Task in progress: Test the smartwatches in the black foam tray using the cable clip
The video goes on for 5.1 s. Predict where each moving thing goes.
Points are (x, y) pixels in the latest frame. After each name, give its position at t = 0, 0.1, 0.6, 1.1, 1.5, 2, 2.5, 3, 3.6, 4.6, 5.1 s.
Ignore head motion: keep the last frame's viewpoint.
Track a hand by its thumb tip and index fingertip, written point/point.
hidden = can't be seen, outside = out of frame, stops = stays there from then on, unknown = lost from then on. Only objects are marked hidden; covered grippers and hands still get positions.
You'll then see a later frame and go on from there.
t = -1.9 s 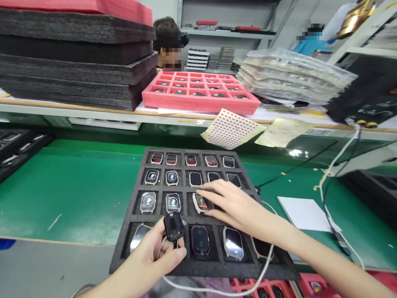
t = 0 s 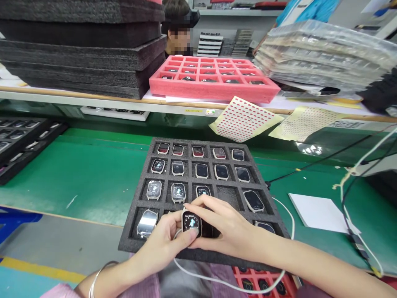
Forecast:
black charging clip with white cable: hidden hidden (187, 221) (198, 229) (213, 228) hidden hidden hidden hidden hidden hidden
silver smartwatch body: (192, 223) (192, 223) (199, 223) (230, 198) stops
silver smartwatch body: (253, 200) (253, 200) (253, 200) (263, 206) (263, 205) (217, 234) (220, 232) (219, 230) (214, 227) (210, 228) (206, 213)
left hand: (199, 227)/(203, 221) (199, 228)/(203, 222) (205, 242)/(204, 218) (209, 250)/(207, 226) (228, 251)/(226, 229) (229, 249)/(229, 226) (229, 246)/(229, 227) (230, 244)/(228, 229) (225, 238)/(226, 226) (221, 236)/(223, 230) (210, 216)/(218, 223)
right hand: (191, 241)/(184, 212) (191, 241)/(184, 212) (202, 238)/(192, 208) (259, 212)/(247, 199) (263, 218)/(248, 197) (219, 238)/(208, 219) (224, 245)/(211, 224) (225, 242)/(210, 218) (222, 237)/(207, 215) (221, 263)/(213, 241) (204, 275)/(196, 261)

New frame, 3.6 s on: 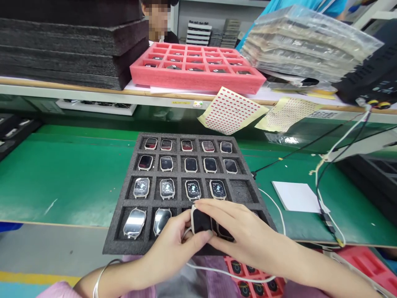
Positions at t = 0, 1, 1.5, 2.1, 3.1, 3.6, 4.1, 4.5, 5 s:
silver smartwatch body: (202, 220) (198, 222) (195, 208) (202, 191) (204, 191) (205, 199) (206, 192) (205, 191) (203, 192)
left hand: (213, 230)/(214, 217) (208, 228)/(211, 222) (198, 210)/(206, 216) (208, 197)/(209, 199) (211, 199)/(210, 203) (207, 212)/(204, 217) (211, 199)/(212, 197) (212, 201)/(211, 196) (207, 197)/(207, 200)
right hand: (210, 228)/(195, 209) (209, 255)/(201, 234) (194, 264)/(187, 253) (226, 285)/(210, 280) (205, 218)/(191, 186) (214, 208)/(197, 193) (205, 207)/(197, 184) (204, 199)/(197, 186) (201, 202)/(196, 188)

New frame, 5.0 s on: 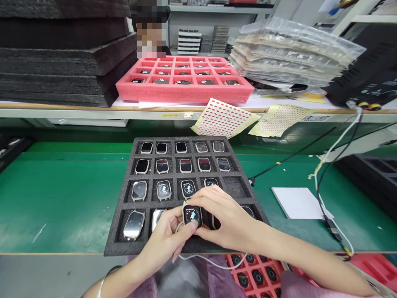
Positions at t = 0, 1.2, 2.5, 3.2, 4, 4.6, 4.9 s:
silver smartwatch body: (192, 216) (193, 233) (194, 217) (196, 215) (190, 216) (191, 222) (192, 223)
left hand: (198, 218)/(200, 220) (196, 238)/(200, 243) (206, 233)/(204, 214) (205, 227)/(206, 214) (197, 221)/(202, 213) (199, 225)/(205, 217) (199, 228)/(205, 219)
right hand: (193, 223)/(187, 208) (205, 236)/(188, 217) (198, 228)/(189, 198) (199, 225)/(190, 203) (190, 227)/(186, 209) (190, 237)/(187, 211) (190, 239)/(187, 211)

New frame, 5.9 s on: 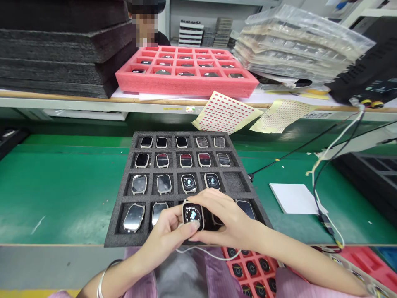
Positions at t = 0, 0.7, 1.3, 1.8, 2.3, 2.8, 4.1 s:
silver smartwatch body: (193, 216) (195, 222) (192, 207) (197, 211) (199, 219) (213, 227) hidden
silver smartwatch body: (244, 209) (244, 209) (244, 209) (244, 209) (244, 209) (244, 209) (252, 219)
left hand: (199, 220)/(201, 221) (199, 225)/(198, 219) (195, 206)/(202, 206) (201, 214)/(202, 209) (208, 233)/(207, 224) (205, 226)/(204, 237) (220, 233)/(212, 216)
right hand: (191, 234)/(187, 201) (202, 236)/(187, 207) (195, 213)/(187, 198) (199, 225)/(189, 198) (204, 227)/(195, 211) (230, 229)/(225, 216) (262, 219)/(254, 211)

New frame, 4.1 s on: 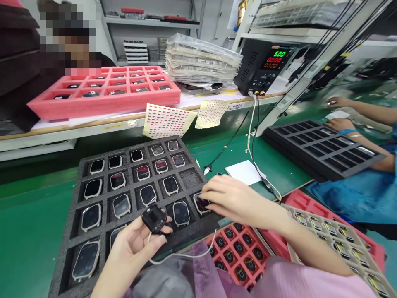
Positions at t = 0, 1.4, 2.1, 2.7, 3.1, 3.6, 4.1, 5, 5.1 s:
silver smartwatch body: (202, 203) (156, 221) (158, 223) (148, 223) (148, 228) (147, 235) (160, 226) (156, 228) (156, 229)
left hand: (167, 229)/(165, 216) (165, 221)/(170, 222) (164, 224)/(169, 224) (153, 221)/(160, 235) (153, 225)/(163, 230) (156, 232)/(163, 240) (175, 242)/(172, 225) (166, 232)/(171, 225) (166, 232)/(171, 226)
right hand: (209, 200)/(203, 195) (157, 236)/(150, 215) (159, 245)/(150, 211) (155, 219)/(143, 208) (156, 227)/(143, 212) (158, 234)/(142, 218) (165, 234)/(156, 212) (162, 233)/(152, 214) (162, 235)/(152, 215)

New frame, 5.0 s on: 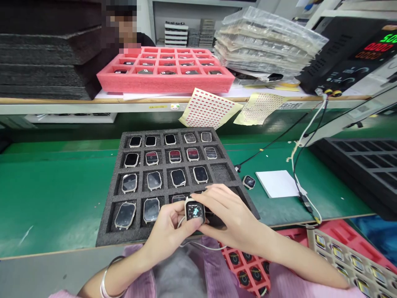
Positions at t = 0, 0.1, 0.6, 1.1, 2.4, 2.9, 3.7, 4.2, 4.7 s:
silver smartwatch body: (195, 212) (195, 212) (196, 213) (193, 221) (206, 205) (202, 208) (195, 213) (197, 214) (192, 222)
left hand: (204, 218)/(206, 214) (204, 219)/(206, 214) (202, 220)/(203, 220) (200, 231)/(202, 232) (212, 233)/(213, 210) unknown
right hand: (198, 218)/(191, 198) (198, 220)/(191, 199) (198, 228)/(190, 200) (204, 230)/(192, 208) unknown

